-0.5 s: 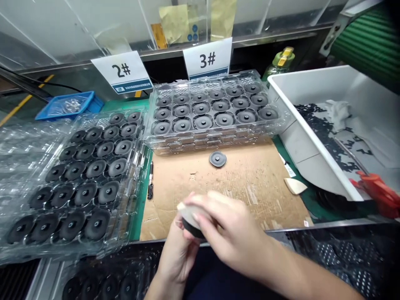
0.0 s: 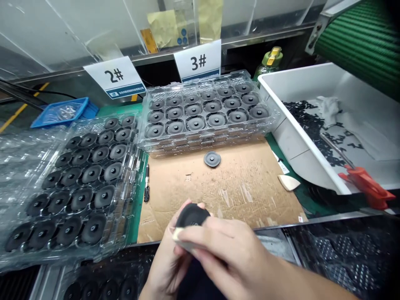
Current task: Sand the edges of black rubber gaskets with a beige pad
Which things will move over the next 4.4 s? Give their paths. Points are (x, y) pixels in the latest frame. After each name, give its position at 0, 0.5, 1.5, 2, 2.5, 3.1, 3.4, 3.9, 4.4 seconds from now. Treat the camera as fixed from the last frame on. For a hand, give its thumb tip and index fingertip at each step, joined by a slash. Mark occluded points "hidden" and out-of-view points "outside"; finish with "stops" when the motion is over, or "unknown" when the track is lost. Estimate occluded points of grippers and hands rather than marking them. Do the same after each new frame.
black rubber gasket: (193, 223) (218, 240) (231, 203) (202, 204) (193, 209) (201, 221) (201, 217) (197, 207) (199, 208)
beige wedge-shaped pad: (184, 239) (215, 219) (237, 185) (234, 196) (180, 216) (223, 217) (229, 214) (240, 200) (231, 203)
left hand: (189, 234)/(192, 203) (215, 236)/(223, 220) (208, 201)/(221, 184) (190, 207)/(193, 188) (190, 223)/(187, 200) (186, 235)/(190, 198) (191, 227)/(192, 193) (177, 212)/(187, 188) (188, 216)/(190, 189)
right hand: (200, 244)/(180, 232) (220, 223)/(201, 228) (237, 192)/(232, 178) (234, 199)/(225, 188) (199, 236)/(181, 219) (232, 233)/(216, 219) (230, 228)/(214, 215) (241, 202)/(237, 191) (237, 204)/(227, 195)

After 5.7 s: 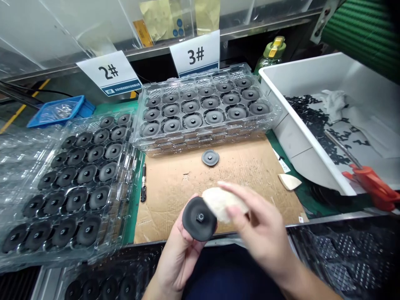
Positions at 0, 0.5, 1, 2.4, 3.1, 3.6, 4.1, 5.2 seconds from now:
black rubber gasket: (199, 218) (191, 226) (194, 244) (200, 239) (200, 220) (196, 227) (203, 240) (188, 206)
beige wedge-shaped pad: (222, 203) (193, 245) (215, 191) (178, 224) (183, 227) (216, 224) (186, 225) (218, 195)
left hand: (190, 226)/(195, 200) (186, 233)/(189, 204) (184, 252)/(198, 213) (184, 240)/(198, 215) (191, 230)/(196, 205) (192, 235)/(190, 203) (201, 237)/(207, 214) (172, 210)/(189, 191)
right hand: (225, 211)/(215, 192) (207, 242)/(188, 234) (225, 197)/(210, 189) (205, 227)/(183, 228) (213, 250)/(191, 227) (224, 231)/(205, 221) (210, 236)/(186, 230) (224, 195)/(217, 188)

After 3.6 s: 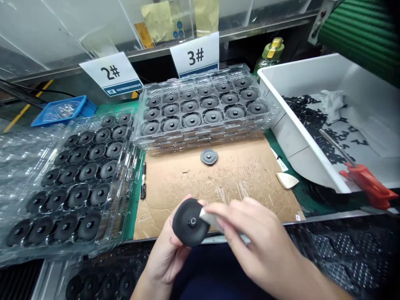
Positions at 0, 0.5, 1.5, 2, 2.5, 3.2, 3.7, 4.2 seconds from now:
black rubber gasket: (191, 222) (197, 234) (184, 202) (181, 213) (180, 219) (179, 227) (178, 245) hidden
beige wedge-shaped pad: (209, 217) (180, 220) (217, 194) (187, 200) (159, 214) (161, 237) (198, 232) (155, 243)
left hand: (187, 228)/(186, 199) (195, 230)/(202, 209) (168, 205)/(186, 187) (173, 213)/(189, 204) unknown
right hand: (217, 224)/(198, 214) (202, 227)/(179, 222) (221, 193)/(214, 186) (187, 203)/(170, 205) (181, 208)/(161, 214) (179, 266)/(156, 248) (200, 253)/(178, 242) (180, 245)/(156, 242)

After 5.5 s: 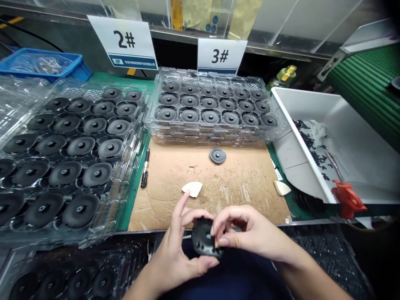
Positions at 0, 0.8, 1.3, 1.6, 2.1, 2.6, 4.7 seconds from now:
black rubber gasket: (207, 238) (223, 234) (241, 221) (255, 225) (247, 230) (129, 166) hidden
left hand: (213, 258)/(187, 194) (227, 260)/(210, 197) (250, 246)/(230, 188) (266, 253)/(246, 189) (255, 238)/(244, 225) (118, 164)/(127, 170) (221, 230)/(225, 223)
right hand: (217, 246)/(211, 237) (239, 233)/(239, 231) (252, 231)/(247, 225) (268, 234)/(267, 231) (255, 208)/(250, 208) (187, 175)/(180, 178) (318, 128)/(323, 95)

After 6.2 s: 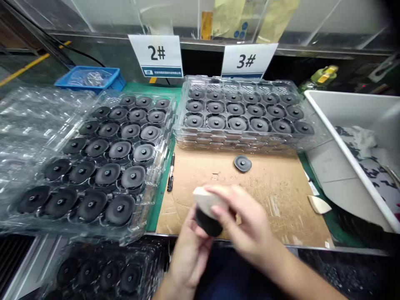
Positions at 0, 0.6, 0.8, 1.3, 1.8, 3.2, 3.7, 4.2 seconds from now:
beige wedge-shaped pad: (208, 201) (238, 212) (258, 262) (300, 241) (310, 281) (269, 265) (265, 219) (296, 266)
black rubber gasket: (208, 221) (240, 242) (243, 237) (262, 244) (284, 279) (240, 233) (254, 248) (263, 245)
left hand: (199, 222)/(200, 197) (239, 244)/(235, 217) (250, 254)/(240, 216) (265, 254)/(238, 206) (284, 266)/(258, 216) (246, 239)/(235, 209) (261, 249)/(247, 219) (280, 261)/(271, 233)
right hand: (220, 212)/(208, 192) (256, 243)/(234, 222) (274, 266)/(250, 251) (316, 249)/(280, 228) (327, 266)/(300, 259) (275, 267)/(254, 247) (283, 258)/(261, 230) (318, 284)/(284, 271)

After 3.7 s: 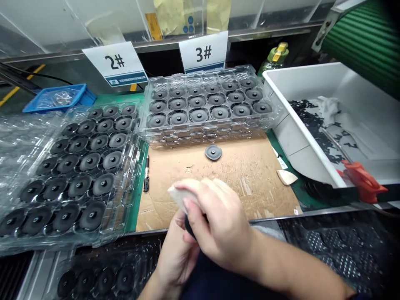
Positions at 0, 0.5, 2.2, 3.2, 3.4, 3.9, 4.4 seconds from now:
beige wedge-shaped pad: (181, 197) (195, 230) (218, 192) (170, 222) (205, 227) (220, 200) (213, 202)
black rubber gasket: (191, 225) (198, 221) (218, 219) (190, 212) (187, 218) (194, 221) (209, 211)
left hand: (193, 225)/(192, 202) (208, 231)/(211, 210) (212, 223)/(207, 193) (185, 219)/(188, 196) (178, 229)/(184, 198) (175, 228)/(193, 200) (198, 214)/(204, 195)
right hand: (194, 226)/(178, 207) (211, 240)/(188, 236) (231, 196)/(211, 194) (196, 237)/(175, 222) (212, 231)/(192, 222) (228, 201)/(216, 191) (239, 217)/(213, 212)

